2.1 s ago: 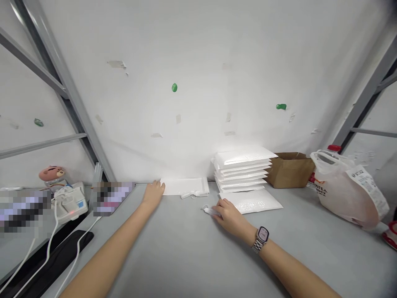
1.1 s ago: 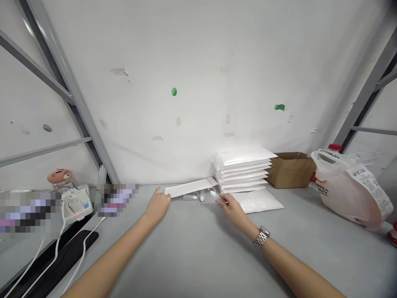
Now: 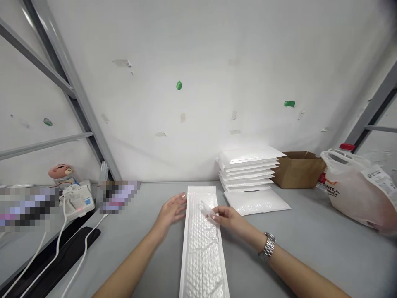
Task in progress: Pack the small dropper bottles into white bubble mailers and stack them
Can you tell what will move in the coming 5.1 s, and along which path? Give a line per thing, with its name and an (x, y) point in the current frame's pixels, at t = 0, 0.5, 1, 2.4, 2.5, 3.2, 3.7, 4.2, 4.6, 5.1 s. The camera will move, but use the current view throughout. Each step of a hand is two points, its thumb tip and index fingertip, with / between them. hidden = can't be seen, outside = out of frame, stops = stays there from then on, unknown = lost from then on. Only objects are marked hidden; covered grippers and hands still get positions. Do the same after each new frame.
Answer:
white bubble mailer: (203, 244) (202, 249) (208, 262) (196, 262) (196, 262) (203, 263) (209, 261) (210, 263) (206, 264) (206, 264)
small dropper bottle: (208, 212) (209, 217) (215, 201) (206, 223) (209, 221) (214, 218) (213, 214) (210, 216) (209, 227) (213, 222)
left hand: (185, 197)/(187, 195) (189, 205)/(191, 207) (202, 224)/(205, 226) (199, 215)/(203, 224) (199, 214)/(204, 223) (200, 214)/(206, 225) (196, 211)/(205, 214) (196, 212)/(205, 219) (195, 211)/(204, 220) (200, 214)/(208, 220)
right hand: (212, 215)/(210, 217) (211, 216)/(209, 213) (214, 206)/(212, 207) (207, 228)/(205, 228) (207, 222)/(208, 226) (209, 213)/(214, 218) (208, 215)/(209, 214) (206, 218)/(205, 215) (205, 219)/(209, 225) (211, 212)/(213, 221)

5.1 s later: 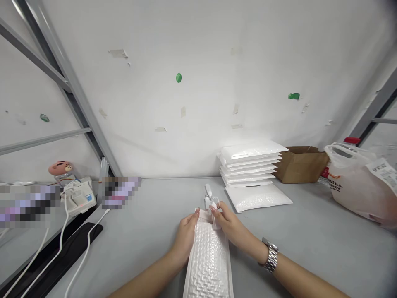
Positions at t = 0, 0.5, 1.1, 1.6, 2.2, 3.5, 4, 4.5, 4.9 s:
small dropper bottle: (207, 203) (207, 203) (207, 203) (207, 203) (210, 206) (213, 214) hidden hidden hidden
left hand: (202, 209)/(210, 215) (201, 209)/(210, 213) (200, 208)/(209, 212) (198, 207)/(206, 212) (199, 207)/(202, 218) (203, 209)/(210, 219) (202, 209)/(211, 215) (201, 209)/(208, 216) (200, 207)/(207, 212)
right hand: (213, 207)/(215, 215) (209, 210)/(213, 218) (209, 211)/(207, 212) (210, 211)/(209, 222) (214, 209)/(216, 208) (214, 202)/(213, 209) (204, 222)/(212, 234) (214, 203)/(209, 196) (213, 204)/(212, 203)

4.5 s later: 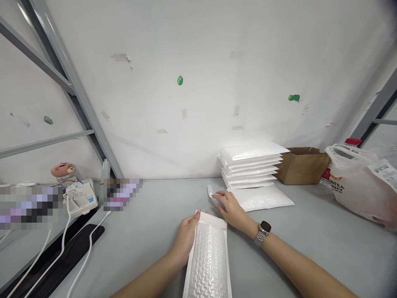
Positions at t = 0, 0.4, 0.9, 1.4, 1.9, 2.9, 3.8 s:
white bubble mailer: (208, 259) (206, 258) (204, 256) (205, 256) (208, 258) (205, 259) (203, 237)
small dropper bottle: (210, 191) (209, 194) (209, 201) (215, 201) (211, 218) hidden hidden
left hand: (202, 210)/(210, 218) (202, 208)/(209, 214) (198, 205)/(204, 209) (195, 204)/(201, 208) (203, 207)/(212, 212) (204, 210)/(212, 214) (180, 191)/(189, 187)
right hand: (215, 204)/(211, 197) (215, 205)/(213, 204) (217, 203)/(217, 203) (223, 195)/(223, 204) (212, 207)/(214, 205) (204, 230)/(217, 244) (214, 230)/(210, 233)

